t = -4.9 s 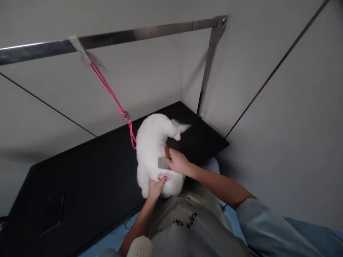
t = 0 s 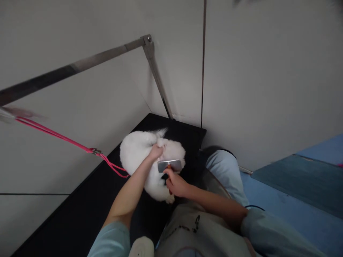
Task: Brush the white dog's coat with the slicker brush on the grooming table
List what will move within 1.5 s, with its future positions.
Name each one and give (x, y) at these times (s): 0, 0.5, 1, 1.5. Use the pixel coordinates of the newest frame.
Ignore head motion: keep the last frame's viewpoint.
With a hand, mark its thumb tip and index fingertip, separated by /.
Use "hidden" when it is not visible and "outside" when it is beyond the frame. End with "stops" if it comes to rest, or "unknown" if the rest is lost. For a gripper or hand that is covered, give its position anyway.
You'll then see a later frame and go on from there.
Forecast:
slicker brush with wooden handle: (169, 168) (164, 189) (163, 180) (162, 173)
left hand: (168, 148)/(167, 150) (163, 148)/(163, 148) (161, 147)/(160, 147) (159, 146)/(159, 146)
right hand: (168, 189)/(163, 180) (163, 196)/(159, 190) (162, 192)/(157, 185) (160, 196)/(156, 189)

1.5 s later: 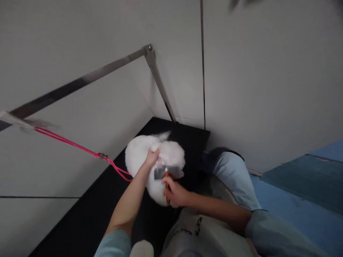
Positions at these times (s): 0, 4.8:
slicker brush with wooden handle: (167, 176) (180, 195)
left hand: (162, 149)/(163, 149) (152, 170)/(150, 172)
right hand: (166, 198)/(161, 191) (185, 205)/(184, 201)

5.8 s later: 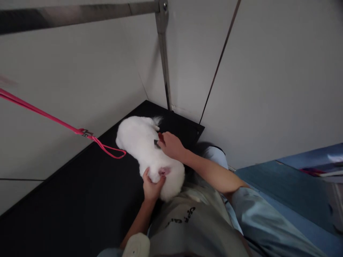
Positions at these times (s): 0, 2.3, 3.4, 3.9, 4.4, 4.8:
slicker brush with wooden handle: (158, 141) (162, 174) (167, 143) (158, 151) (152, 158) (143, 151)
fluffy white dog: (149, 151) (135, 156) (151, 157) (155, 152) (156, 151) (151, 147)
left hand: (164, 175)/(149, 168) (133, 151)/(143, 152) (140, 105)/(149, 112) (119, 97)/(133, 110) (131, 98)/(144, 109) (132, 99)/(143, 110)
right hand: (156, 146)/(159, 147) (148, 160)/(144, 157) (171, 163)/(159, 164) unknown

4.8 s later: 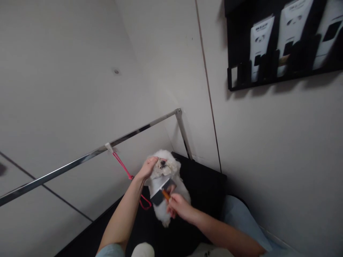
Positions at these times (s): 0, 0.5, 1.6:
slicker brush with wooden handle: (163, 193) (167, 176) (172, 181)
left hand: (159, 157)/(164, 162) (155, 154)/(159, 160) (171, 152)/(173, 157)
right hand: (166, 194)/(167, 199) (165, 184)/(167, 188) (167, 188)/(171, 193)

